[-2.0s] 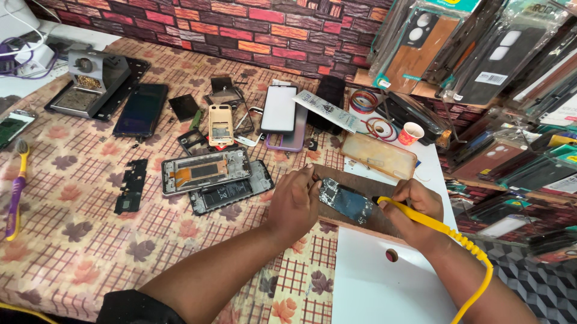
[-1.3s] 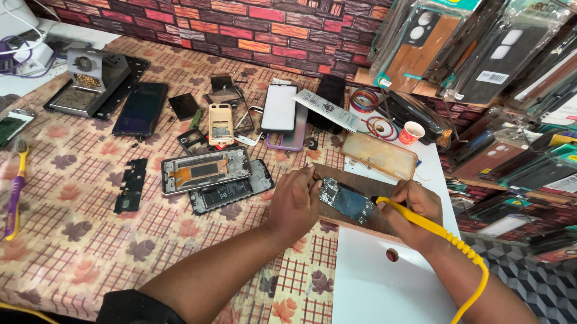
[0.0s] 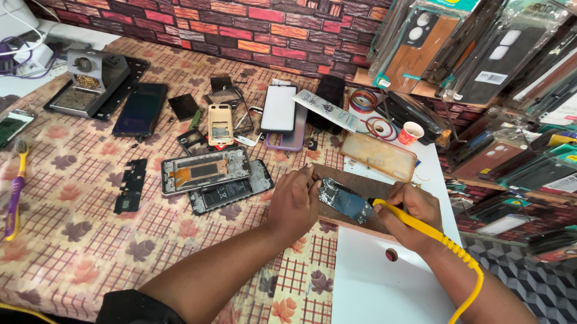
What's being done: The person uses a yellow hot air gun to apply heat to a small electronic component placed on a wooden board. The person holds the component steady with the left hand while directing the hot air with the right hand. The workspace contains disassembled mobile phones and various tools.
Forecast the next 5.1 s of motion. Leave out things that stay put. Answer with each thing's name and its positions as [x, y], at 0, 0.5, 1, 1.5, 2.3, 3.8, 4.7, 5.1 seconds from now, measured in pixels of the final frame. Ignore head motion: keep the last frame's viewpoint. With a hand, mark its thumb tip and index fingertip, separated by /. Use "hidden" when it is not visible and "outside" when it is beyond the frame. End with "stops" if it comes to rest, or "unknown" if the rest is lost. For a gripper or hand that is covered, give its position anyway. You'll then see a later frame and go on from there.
yellow soldering iron: [407, 219] [408, 218] [413, 215] [418, 211] [418, 212] [421, 208] stops
right hand: [379, 207]/[395, 207] [380, 207]/[396, 208] [385, 205]/[400, 205] [389, 202]/[401, 199] [390, 202]/[404, 203] [395, 199]/[406, 200] stops

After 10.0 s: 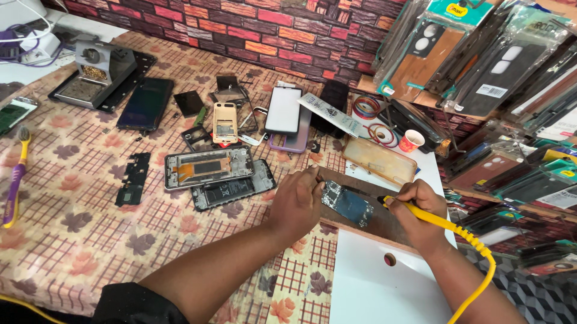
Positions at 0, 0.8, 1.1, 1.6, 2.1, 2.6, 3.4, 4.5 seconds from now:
yellow soldering iron: [419, 213] [418, 215] [418, 215] [421, 215] [417, 218] [415, 218] [411, 219] [406, 221]
right hand: [390, 201]/[403, 203] [390, 203]/[402, 205] [389, 203]/[402, 204] [393, 204]/[405, 206] [389, 207]/[401, 208] [387, 207]/[399, 209] [384, 209]/[395, 208] [377, 212]/[391, 208]

